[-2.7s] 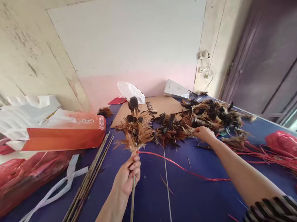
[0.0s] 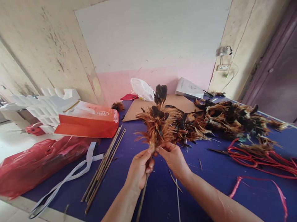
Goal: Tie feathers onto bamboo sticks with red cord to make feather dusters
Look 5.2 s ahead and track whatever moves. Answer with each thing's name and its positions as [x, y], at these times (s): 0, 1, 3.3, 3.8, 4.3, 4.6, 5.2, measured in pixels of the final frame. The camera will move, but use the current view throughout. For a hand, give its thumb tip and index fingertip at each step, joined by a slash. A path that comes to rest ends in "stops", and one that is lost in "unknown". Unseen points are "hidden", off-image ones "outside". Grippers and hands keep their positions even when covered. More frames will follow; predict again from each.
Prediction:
feather duster on bamboo stick: [154, 139] [167, 138] [120, 132] [125, 135] [136, 138] [138, 138] [144, 134]
red cord: [239, 179] [244, 180] hidden hidden [192, 173] stops
small tuft of brown and black feathers: hidden hidden hidden hidden hidden [201, 129] [202, 123]
left hand: [154, 149]/[156, 155] [159, 157]/[161, 150] [121, 144]/[119, 143] [125, 147]/[123, 148] [134, 151]/[132, 152] [136, 152]/[135, 154] [144, 148]/[144, 148]
right hand: [156, 147]/[158, 150] [158, 154]/[157, 162] unknown

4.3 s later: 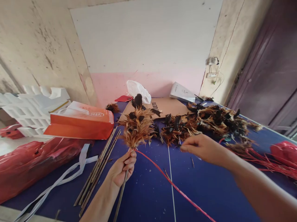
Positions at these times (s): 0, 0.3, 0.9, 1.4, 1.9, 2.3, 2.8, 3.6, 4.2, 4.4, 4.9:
feather duster on bamboo stick: [133, 139] [135, 138] [141, 135] [142, 136] [144, 138] [147, 138] [155, 143] [156, 143] [157, 142] [155, 141] [154, 141]
small tuft of brown and black feathers: hidden [193, 130] [194, 124] [186, 126] [184, 122] [167, 135] [165, 134] [165, 135] [165, 135] [164, 134] [161, 136]
left hand: [130, 152]/[129, 153] [133, 153]/[132, 154] [141, 148]/[141, 147] [142, 151]/[142, 150] [143, 150]/[144, 150] [145, 151]/[148, 151] [154, 150]/[153, 154] [153, 152]/[154, 153] [155, 154]/[155, 154] [154, 153]/[154, 154] [153, 152]/[153, 153]
right hand: [189, 141]/[188, 144] [200, 135]/[198, 135] [199, 130]/[197, 132] [190, 136]/[188, 133] [185, 129]/[182, 129] [157, 155]/[154, 150] [158, 156]/[155, 156] [157, 153]/[155, 154] [158, 155]/[158, 155] [158, 150]/[163, 152] [157, 151]/[161, 153]

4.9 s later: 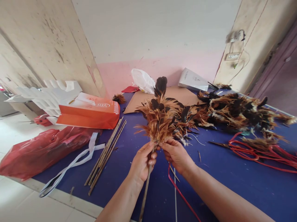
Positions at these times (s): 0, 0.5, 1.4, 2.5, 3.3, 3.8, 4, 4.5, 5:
feather duster on bamboo stick: [156, 133] [157, 134] [173, 129] [147, 135] [148, 136] [145, 138] [147, 139] [149, 138] [153, 140]
red cord: [177, 189] [177, 189] hidden [176, 144] [185, 169] [180, 154] [184, 160] stops
small tuft of brown and black feathers: hidden hidden hidden hidden [182, 131] [182, 131] [179, 129] [179, 128] [160, 137]
left hand: [155, 144]/[155, 145] [155, 143]/[155, 146] [162, 149]/[169, 151] [118, 158]/[115, 170] [148, 150]/[149, 152] [146, 151]/[147, 155] [146, 152]/[148, 155] [147, 153]/[149, 153] [151, 154]/[155, 155]
right hand: [159, 143]/[164, 145] [158, 143]/[161, 148] [163, 145]/[161, 151] [179, 140]/[177, 144] [206, 178]/[207, 184] [191, 148]/[196, 159] [183, 140]/[185, 142] [183, 138]/[182, 141] [156, 151]/[158, 156]

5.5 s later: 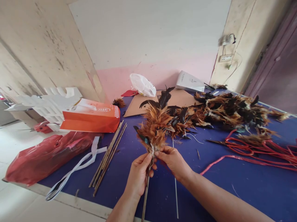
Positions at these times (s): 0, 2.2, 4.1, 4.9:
feather duster on bamboo stick: [153, 141] [135, 131] [137, 128] [140, 128]
red cord: [211, 165] [169, 158] [179, 166] [179, 166]
small tuft of brown and black feathers: hidden hidden [203, 118] [197, 116]
left hand: [152, 154]/[155, 156] [131, 151]/[133, 153] [137, 144]/[137, 142] [140, 144]/[140, 143]
right hand: [155, 151]/[158, 154] [186, 165]/[186, 171] unknown

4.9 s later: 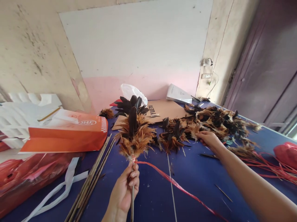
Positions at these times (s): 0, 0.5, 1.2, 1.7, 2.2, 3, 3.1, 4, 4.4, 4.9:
feather duster on bamboo stick: [133, 146] [139, 148] [145, 152] [147, 153] [147, 152] [148, 150] [147, 150] [143, 154] [140, 157] [142, 158]
red cord: [176, 184] [176, 184] [176, 184] [176, 184] [176, 184] [185, 212] [187, 215] outside outside outside
small tuft of brown and black feathers: [192, 130] [181, 144] [164, 161] [157, 156] [157, 154] hidden hidden hidden hidden hidden
left hand: [132, 166]/[133, 165] [138, 166]/[139, 165] [142, 167]/[145, 168] [144, 168]/[149, 169] [143, 168]/[145, 171] [145, 170]/[147, 170] [146, 170]/[146, 171] [140, 180]/[141, 180] [139, 182]/[138, 177] [142, 183]/[140, 177]
right hand: [196, 135]/[197, 137] [188, 145]/[189, 143] [157, 165]/[151, 159] [153, 166]/[146, 157] [150, 168]/[148, 165] [149, 176]/[151, 186] [149, 173]/[149, 180] [147, 176]/[151, 181] [147, 182]/[149, 186] [146, 181]/[147, 188]

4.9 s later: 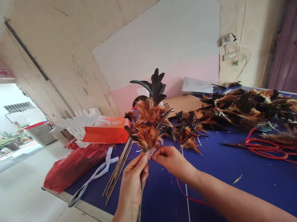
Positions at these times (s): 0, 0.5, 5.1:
feather duster on bamboo stick: [148, 139] [158, 136] [139, 129]
red cord: [184, 194] [293, 221] [199, 176]
left hand: [148, 156]/[148, 154] [155, 166]/[155, 157] [140, 144]/[138, 143]
right hand: [152, 157]/[154, 162] [149, 168]/[154, 177] [225, 149]/[225, 149]

